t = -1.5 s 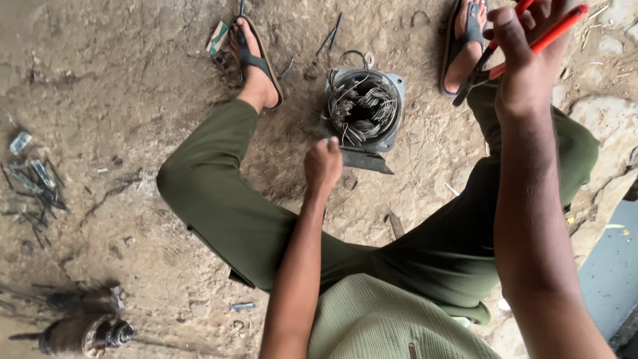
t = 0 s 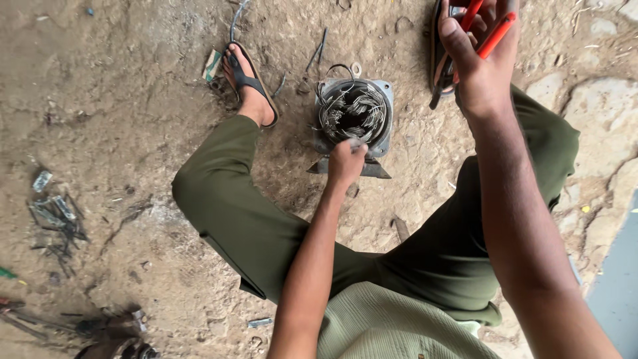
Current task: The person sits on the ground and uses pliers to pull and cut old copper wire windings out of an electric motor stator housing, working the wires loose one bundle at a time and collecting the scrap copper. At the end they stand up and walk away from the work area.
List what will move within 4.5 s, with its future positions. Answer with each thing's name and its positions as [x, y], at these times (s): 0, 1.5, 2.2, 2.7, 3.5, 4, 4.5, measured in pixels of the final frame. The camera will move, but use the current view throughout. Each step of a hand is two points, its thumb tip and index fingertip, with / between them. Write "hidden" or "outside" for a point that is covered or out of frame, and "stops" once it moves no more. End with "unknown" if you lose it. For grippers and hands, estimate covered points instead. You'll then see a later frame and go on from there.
red-handled pliers: [464, 62] [462, 57] [459, 63] [460, 65] [463, 64] [463, 66] [451, 69]
left hand: [364, 145]/[364, 144] [355, 119]/[345, 104] [355, 136]/[327, 86] [354, 125]/[313, 69] [352, 121]/[325, 83] [341, 143]/[318, 81] [343, 134]/[324, 103]
right hand: [444, 28]/outside [439, 40]/[456, 30] [433, 43]/[444, 44] [429, 44]/[441, 46] [435, 43]/[450, 40] [443, 46]/[454, 55] [434, 47]/[454, 40]

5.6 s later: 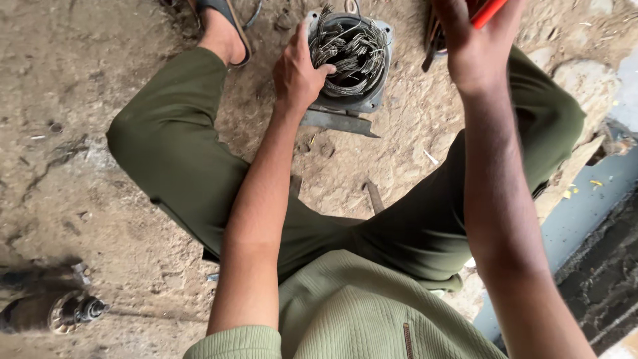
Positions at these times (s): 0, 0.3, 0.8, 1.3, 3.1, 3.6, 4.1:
red-handled pliers: [464, 20] [462, 11] [461, 18] [460, 17] hidden [446, 15] hidden
motor stator housing with wire windings: [349, 62] [344, 66] [349, 65] [349, 65] [350, 56] [351, 37] [341, 71]
left hand: [333, 67]/[308, 18] [335, 83]/[309, 27] [351, 71]/[310, 14] [337, 56]/[319, 26] [344, 69]/[305, 14] [345, 48]/outside [335, 99]/[300, 32]

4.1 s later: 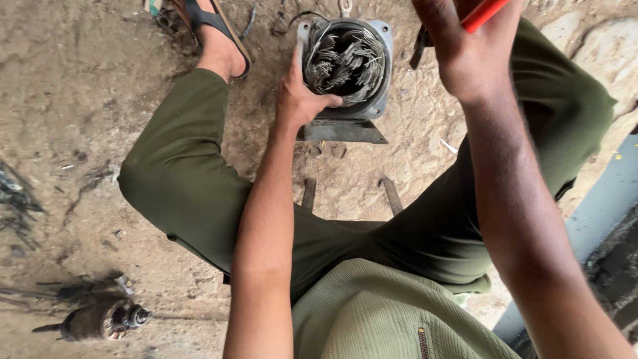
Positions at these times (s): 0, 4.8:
motor stator housing with wire windings: [346, 70] [356, 84]
left hand: [342, 100]/[299, 36] outside/[366, 8]

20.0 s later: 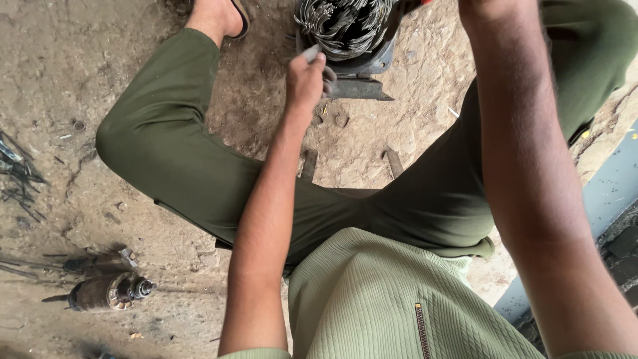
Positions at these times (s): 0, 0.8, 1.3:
left hand: [321, 56]/[318, 43] [296, 3]/[319, 29] [309, 8]/[329, 26]

